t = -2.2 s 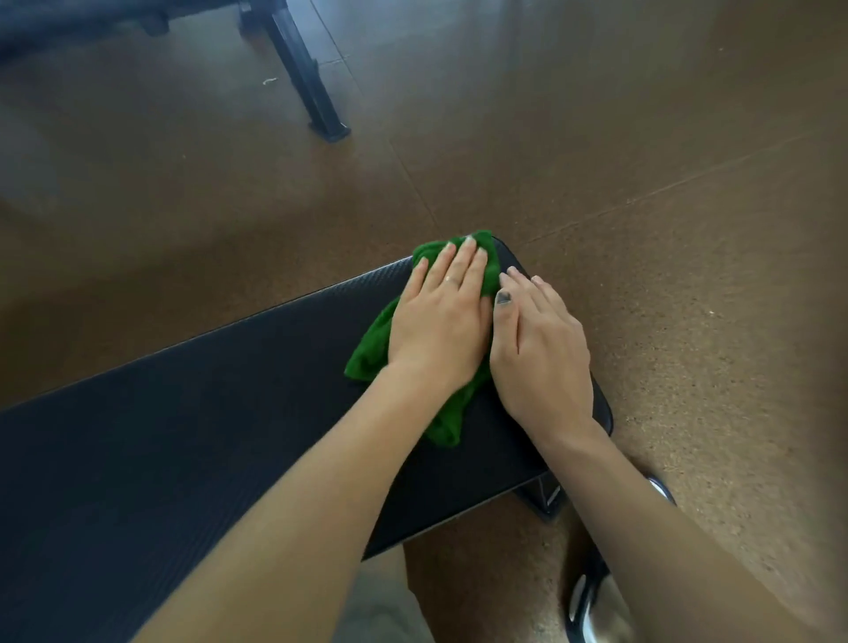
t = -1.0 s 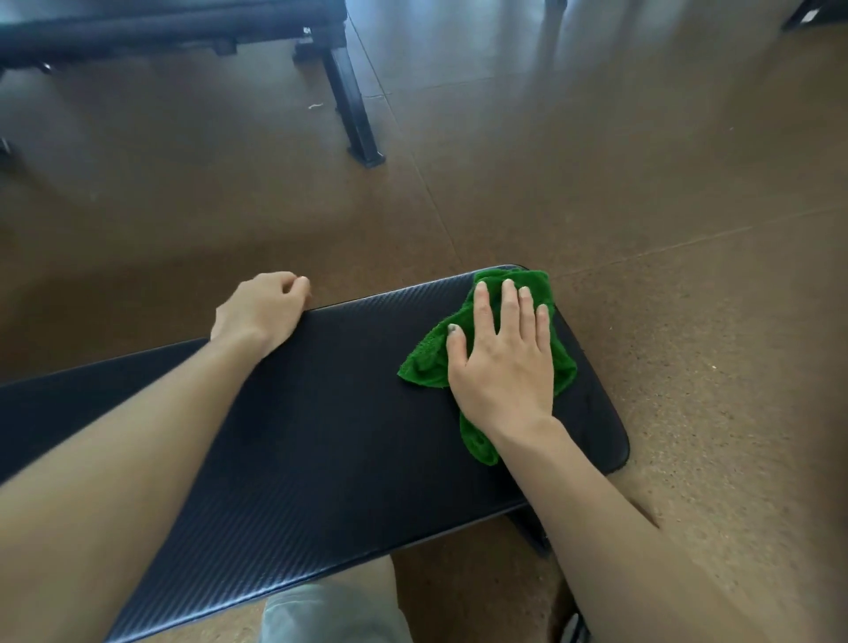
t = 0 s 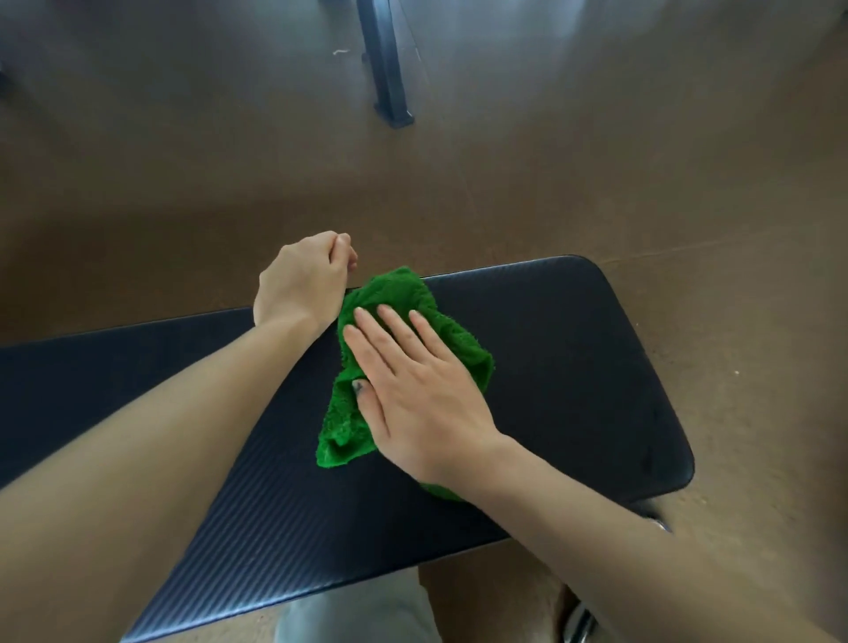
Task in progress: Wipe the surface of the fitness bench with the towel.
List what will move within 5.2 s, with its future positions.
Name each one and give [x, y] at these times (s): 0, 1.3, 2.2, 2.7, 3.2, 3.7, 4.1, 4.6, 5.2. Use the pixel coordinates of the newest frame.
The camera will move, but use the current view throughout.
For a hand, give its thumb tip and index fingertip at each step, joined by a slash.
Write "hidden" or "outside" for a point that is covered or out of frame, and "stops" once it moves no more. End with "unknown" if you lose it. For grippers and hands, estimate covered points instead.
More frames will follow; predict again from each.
green towel: [401, 374] [569, 444] [590, 344] [574, 313] [429, 311] [435, 318] [449, 312] [571, 348] [618, 421]
left hand: [336, 231]/[352, 263] [333, 233]/[346, 266] [332, 234]/[349, 271] [331, 233]/[346, 269] [330, 230]/[345, 265] [327, 234]/[342, 269] [328, 230]/[345, 265] [344, 242]/[343, 253] [356, 451]/[354, 430]
right hand: [362, 380]/[356, 327] [543, 445]/[572, 389] [591, 302]/[620, 302] [578, 275]/[603, 283] [397, 286]/[401, 287] [419, 281]/[419, 273] [428, 307]/[433, 294] [555, 341]/[565, 310] [622, 443]/[629, 414]

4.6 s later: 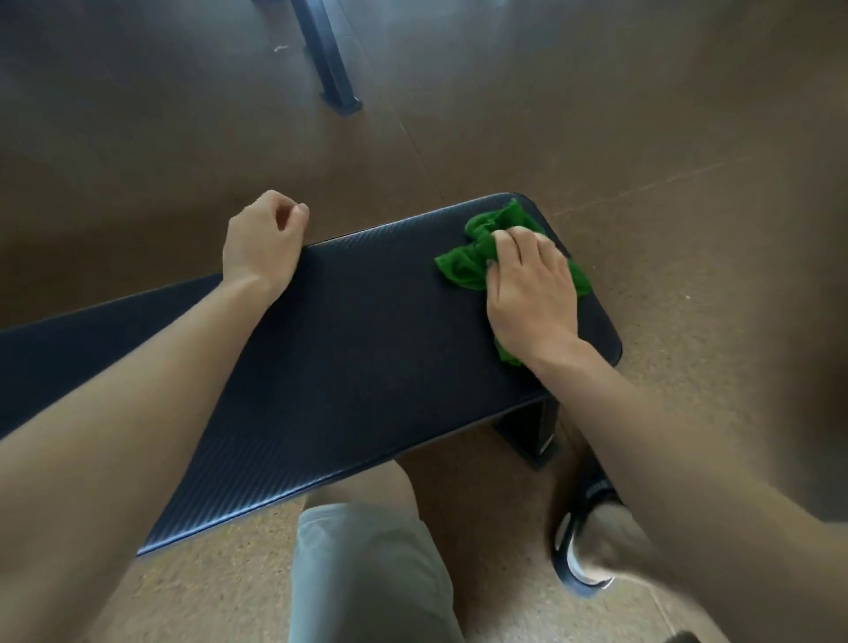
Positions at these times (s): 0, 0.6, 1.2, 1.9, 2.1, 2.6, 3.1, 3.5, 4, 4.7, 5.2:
green towel: [511, 268] [555, 319] [575, 326] [567, 335] [487, 360] [298, 463] [315, 427] [273, 278] [220, 353] [182, 441] [379, 409]
left hand: [298, 202]/[301, 216] [331, 368]/[329, 357] [319, 363]/[327, 364] [325, 360]/[329, 359] [302, 357]/[312, 352] [101, 414]/[137, 403] [145, 419]/[161, 408] [145, 418]/[160, 412] [131, 428]/[154, 421] outside [181, 372]/[190, 345]
right hand: [495, 262]/[503, 237] [559, 334]/[565, 312] [586, 346]/[589, 327] [546, 360]/[565, 334] [455, 358]/[466, 329] [253, 515]/[236, 473] [270, 469]/[252, 439] [240, 267]/[265, 261] [182, 388]/[178, 371] [123, 486]/[121, 461] [358, 437]/[355, 396]

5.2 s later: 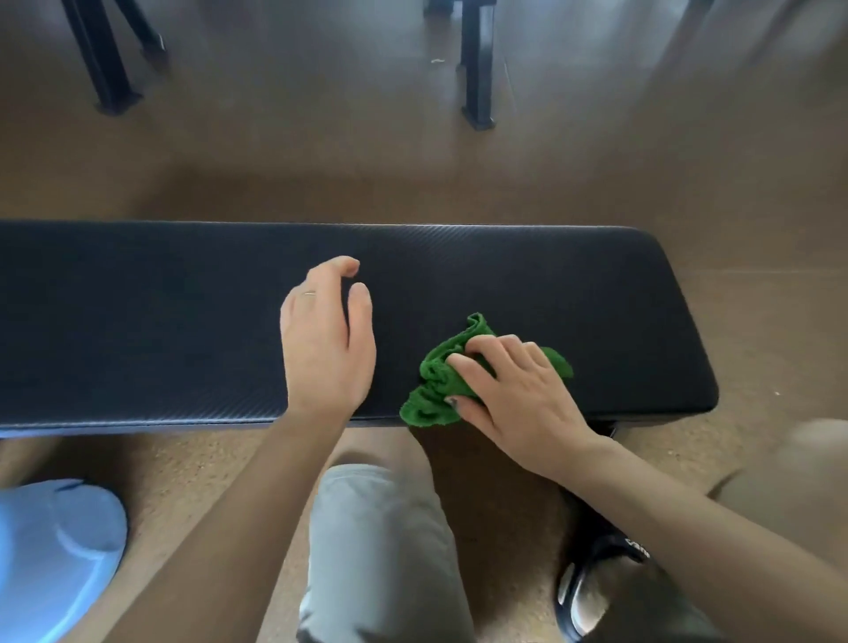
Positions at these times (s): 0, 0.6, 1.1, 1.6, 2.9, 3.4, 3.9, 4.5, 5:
green towel: [477, 375] [558, 306] outside hidden outside outside outside outside outside
left hand: [350, 285]/[352, 270] [466, 209]/[455, 197] outside unknown
right hand: [454, 392]/[457, 358] [544, 283]/[556, 270] outside unknown

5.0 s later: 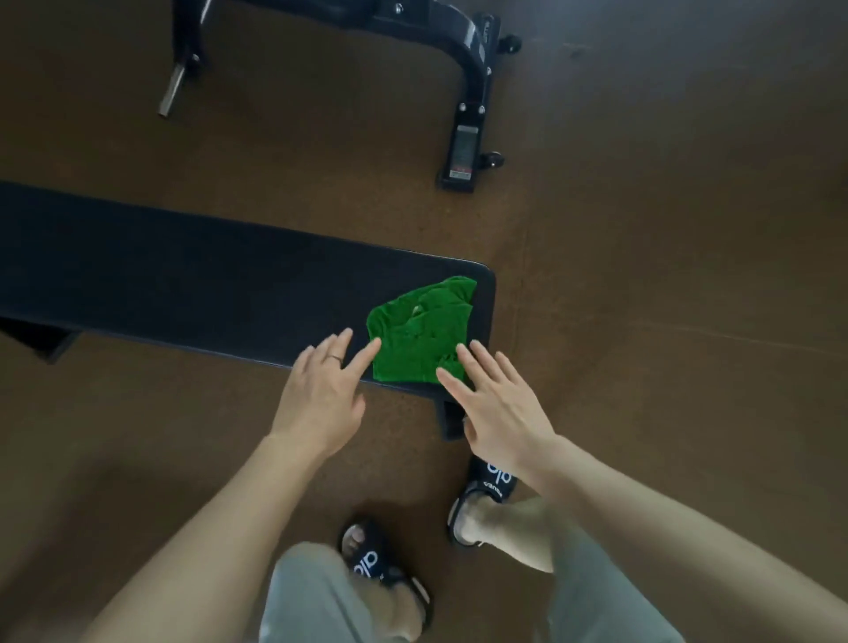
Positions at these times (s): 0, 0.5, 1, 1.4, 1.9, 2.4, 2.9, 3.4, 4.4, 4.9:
green towel: [421, 334] [415, 332] [411, 342] [416, 306] [418, 332] [402, 360] [442, 302] [448, 337] [457, 337] [462, 348]
left hand: [359, 386]/[373, 331] [349, 319]/[351, 301] [347, 323]/[349, 303] stops
right hand: [465, 413]/[442, 359] [397, 327]/[419, 291] [397, 343]/[412, 311] [403, 298]/[419, 267] [407, 323]/[422, 290] [391, 360]/[407, 327] [434, 293]/[451, 266] [445, 324]/[471, 300] [473, 331]/[502, 315] [484, 329]/[503, 319]

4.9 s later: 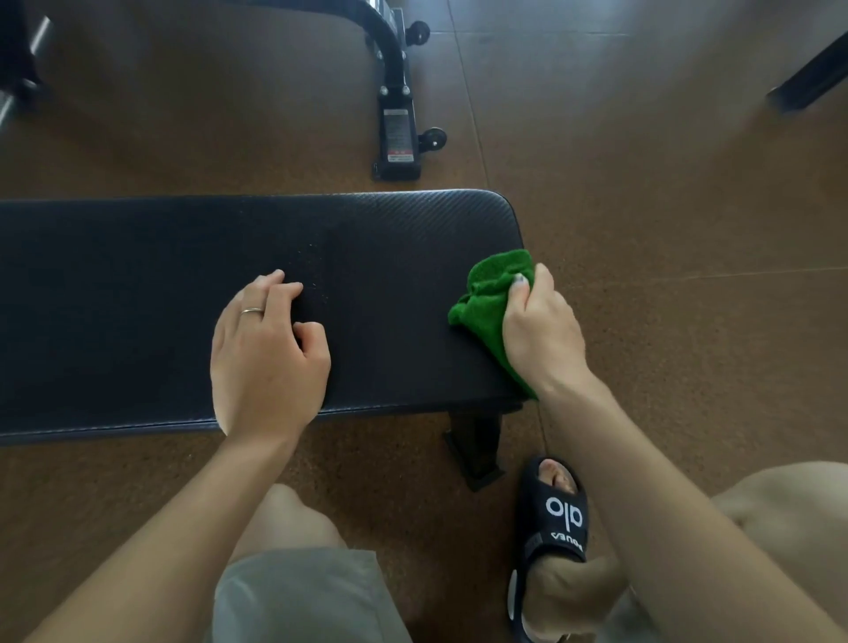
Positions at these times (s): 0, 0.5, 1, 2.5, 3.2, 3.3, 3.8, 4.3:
green towel: [501, 312] [470, 217] [409, 308] [339, 344] [333, 225] [394, 224] [317, 234] [366, 299]
left hand: [294, 325]/[290, 294] [297, 322]/[292, 294] [292, 317]/[274, 284] [207, 321]/[221, 308] [203, 315]/[215, 309] [199, 317]/[213, 309] [204, 321]/[213, 311] [93, 330]/[104, 319]
right hand: [526, 274]/[541, 263] [471, 177]/[488, 190] [368, 320]/[364, 269] [286, 354]/[280, 304] [313, 197]/[325, 193] [379, 198]/[386, 193] [277, 224]/[299, 186] [323, 313]/[318, 261]

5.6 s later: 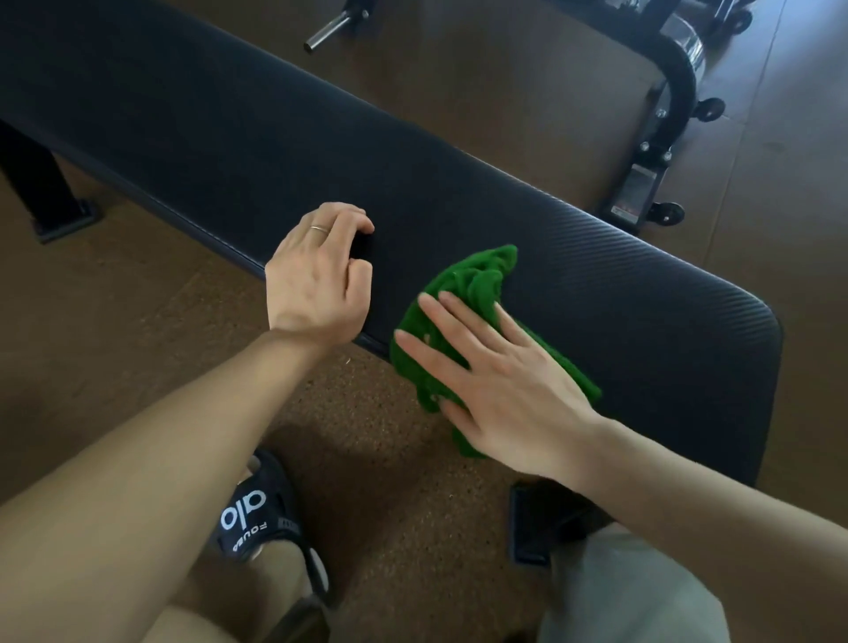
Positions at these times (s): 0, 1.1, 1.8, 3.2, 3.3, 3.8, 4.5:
green towel: [484, 355] [485, 353] [369, 199] [487, 196] [487, 193] [428, 170] [433, 171]
left hand: [349, 259]/[361, 235] [283, 207]/[301, 189] [251, 187]/[272, 175] [249, 192]/[270, 175] [249, 189]/[270, 175] [253, 187]/[269, 174] [255, 186]/[273, 179]
right hand: [445, 396]/[413, 325] [445, 385]/[439, 320] [340, 161]/[368, 134] [490, 163]/[503, 183] [485, 157]/[501, 179] [422, 145]/[441, 138] [428, 150]/[451, 141]

